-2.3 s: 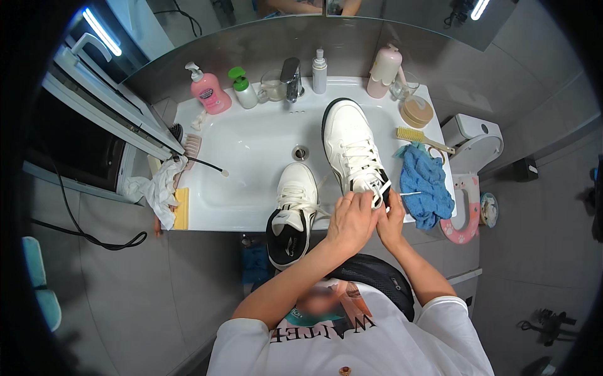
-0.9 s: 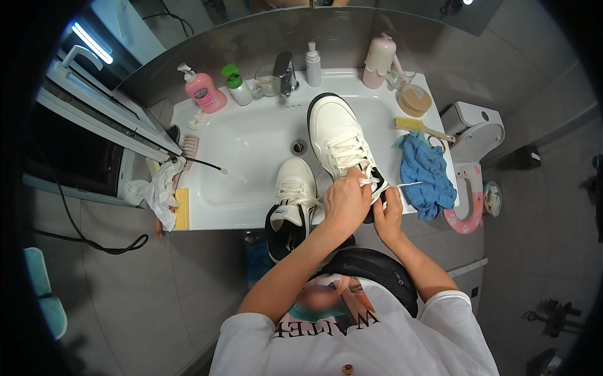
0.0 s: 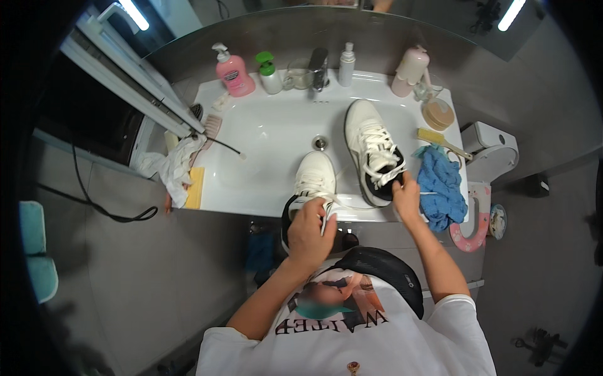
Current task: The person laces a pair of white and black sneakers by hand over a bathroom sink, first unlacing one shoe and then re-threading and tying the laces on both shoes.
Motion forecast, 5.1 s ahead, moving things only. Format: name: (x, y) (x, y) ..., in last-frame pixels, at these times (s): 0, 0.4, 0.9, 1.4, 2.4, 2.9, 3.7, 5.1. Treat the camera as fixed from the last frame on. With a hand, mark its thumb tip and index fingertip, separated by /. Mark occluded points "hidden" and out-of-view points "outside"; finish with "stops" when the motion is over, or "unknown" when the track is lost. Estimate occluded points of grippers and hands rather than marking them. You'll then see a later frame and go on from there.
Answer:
white and black sneaker: (374, 153) (353, 165) stops
white shoelace: (316, 188) (314, 189) (318, 197) (299, 162) (316, 192) (313, 191) (311, 195) (327, 191)
left hand: (333, 218)/(324, 201) (305, 222)/(301, 204) (299, 228)/(300, 215) (297, 230)/(300, 215) (296, 226)/(300, 212) stops
right hand: (396, 182)/(398, 176) (398, 161)/(398, 160) (328, 200)/(328, 193) (290, 101)/(292, 83) (328, 205)/(332, 199) (325, 204)/(321, 197) (322, 204)/(322, 195) (354, 181)/(353, 177)

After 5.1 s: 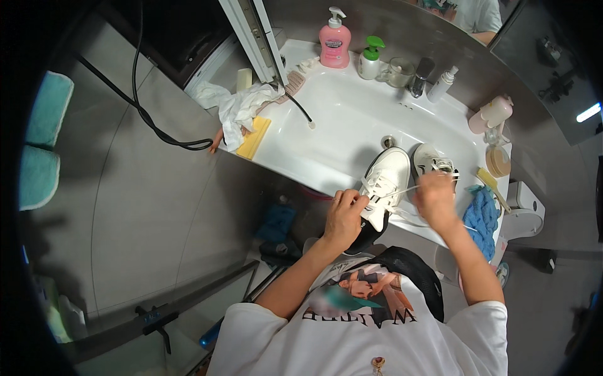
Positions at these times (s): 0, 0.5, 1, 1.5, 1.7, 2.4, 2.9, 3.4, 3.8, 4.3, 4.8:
white shoelace: (392, 191) (381, 190) (388, 195) (412, 198) (408, 196) (382, 192) (374, 193) (374, 193) (374, 192) (388, 186) (399, 187)
right hand: (423, 192)/(424, 189) (395, 202)/(393, 195) (414, 200)/(410, 195) (469, 185)/(468, 181) (448, 190)/(450, 180) (372, 199)/(372, 191) (370, 195)/(376, 189) (382, 184)/(374, 170) (372, 196)/(377, 182) (423, 178)/(419, 190) (418, 130)/(419, 156)

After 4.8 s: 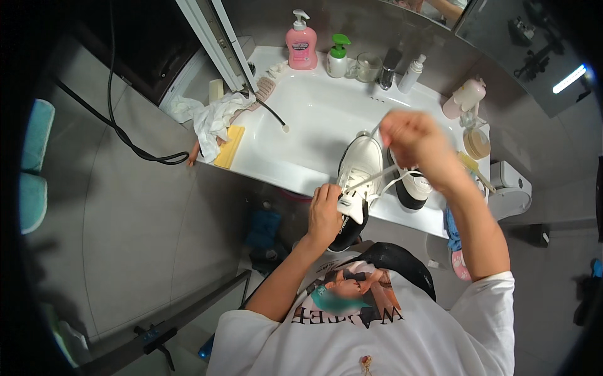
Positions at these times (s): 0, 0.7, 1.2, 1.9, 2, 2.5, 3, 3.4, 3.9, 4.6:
white shoelace: (371, 178) (339, 174) (348, 178) (352, 186) (360, 191) (367, 190) (352, 182) (367, 185) (359, 181) (379, 180)
left hand: (336, 206)/(342, 192) (332, 202)/(336, 189) (334, 202)/(334, 191) (339, 203)/(335, 193) (339, 203)/(333, 193) (334, 201)/(333, 190) (336, 201)/(340, 189) (342, 197)/(340, 189) (339, 197)/(339, 187) (337, 193)/(341, 180)
right hand: (383, 119)/(388, 144) (301, 126)/(285, 112) (357, 188)/(359, 184) (357, 202)/(361, 206) (370, 200)/(374, 206) (394, 195)/(391, 201) (355, 193)/(357, 187) (394, 192)/(390, 186) (370, 194)/(367, 184) (409, 181)/(413, 180)

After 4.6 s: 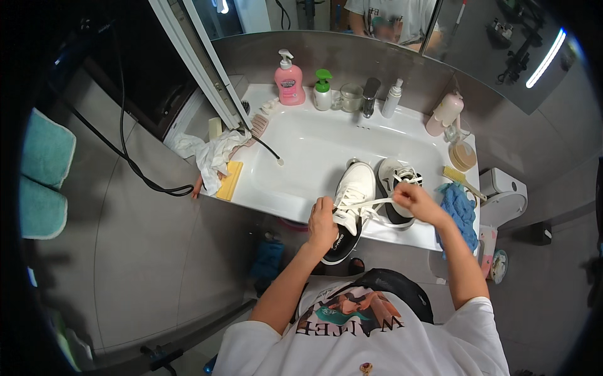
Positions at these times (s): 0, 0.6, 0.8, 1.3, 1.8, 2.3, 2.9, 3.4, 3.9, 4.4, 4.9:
white and black sneaker: (351, 209) (347, 211) (343, 211) (343, 209) (342, 210) (340, 213) (329, 219) (331, 218) (334, 216) (334, 215) (342, 211)
white shoelace: (365, 203) (344, 205) (341, 201) (343, 201) (343, 204) (347, 201) (320, 207) (336, 207) (327, 206) (321, 202) (339, 198)
left hand: (328, 219)/(330, 207) (331, 221)/(328, 208) (327, 219)/(322, 207) (328, 222)/(326, 209) (325, 226)/(325, 213) (339, 211)/(340, 195) (296, 198)/(296, 198) (333, 215)/(329, 210) (300, 204)/(299, 198) (283, 195)/(285, 197) (322, 201)/(324, 190)
right hand: (393, 200)/(396, 199) (348, 212)/(347, 211) (353, 206)/(355, 213) (351, 210)/(352, 207) (347, 214)/(349, 210) (353, 218)/(359, 212) (347, 225)/(349, 222) (343, 226)/(347, 223) (346, 223)/(349, 221) (351, 220)/(354, 218) (352, 221)/(356, 220)

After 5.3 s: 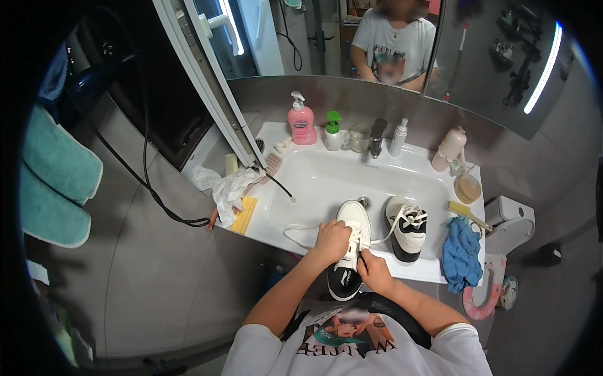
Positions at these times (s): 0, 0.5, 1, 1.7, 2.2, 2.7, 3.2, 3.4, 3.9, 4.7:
white shoelace: (351, 238) (352, 238) (349, 239) (336, 237) (340, 239) (367, 228) (381, 234) (380, 234) (374, 230) (360, 240)
left hand: (346, 242)/(346, 235) (344, 239)/(345, 232) (334, 243)/(330, 230) (335, 248)/(330, 244) (336, 253)/(332, 247) (331, 252)/(328, 248) (338, 251)/(333, 247) (337, 250)/(334, 246) (322, 254)/(318, 251) (348, 247)/(351, 243)
right hand: (360, 260)/(364, 259) (360, 261)/(364, 260) (360, 263)/(365, 260) (347, 240)/(346, 235) (355, 237)/(351, 228) (409, 211)/(408, 206) (349, 242)/(347, 239) (354, 241)/(351, 238) (428, 212)/(434, 208) (358, 252)/(367, 249)

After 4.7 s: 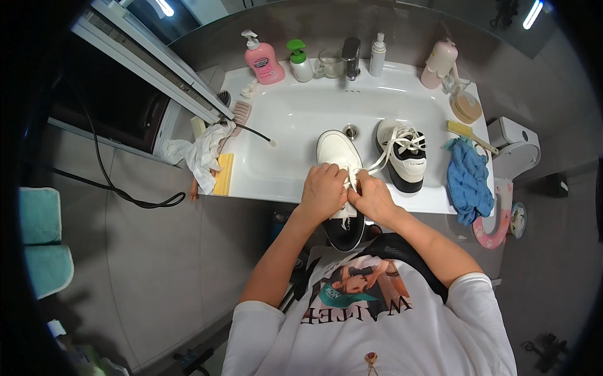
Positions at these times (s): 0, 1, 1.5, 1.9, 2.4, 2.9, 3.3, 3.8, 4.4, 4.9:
white shoelace: (351, 176) (328, 176) (317, 188) (344, 185) (300, 173) (345, 171) (333, 172) (356, 164) (342, 169) (350, 166)
left hand: (339, 185)/(341, 180) (309, 158)/(295, 155) (273, 179)/(259, 163) (342, 196)/(339, 186) (199, 183)/(200, 183) (330, 185)/(312, 174) (332, 183)/(327, 181) (329, 181)/(325, 177) (335, 181)/(330, 179) (336, 183)/(331, 180)
right hand: (352, 190)/(361, 184) (361, 190)/(365, 186) (350, 201)/(355, 198) (348, 195)/(354, 192) (358, 188)/(361, 186) (360, 190)/(366, 187) (339, 178)/(340, 169) (375, 162)/(378, 155) (356, 170)/(353, 163) (370, 165)/(369, 153)

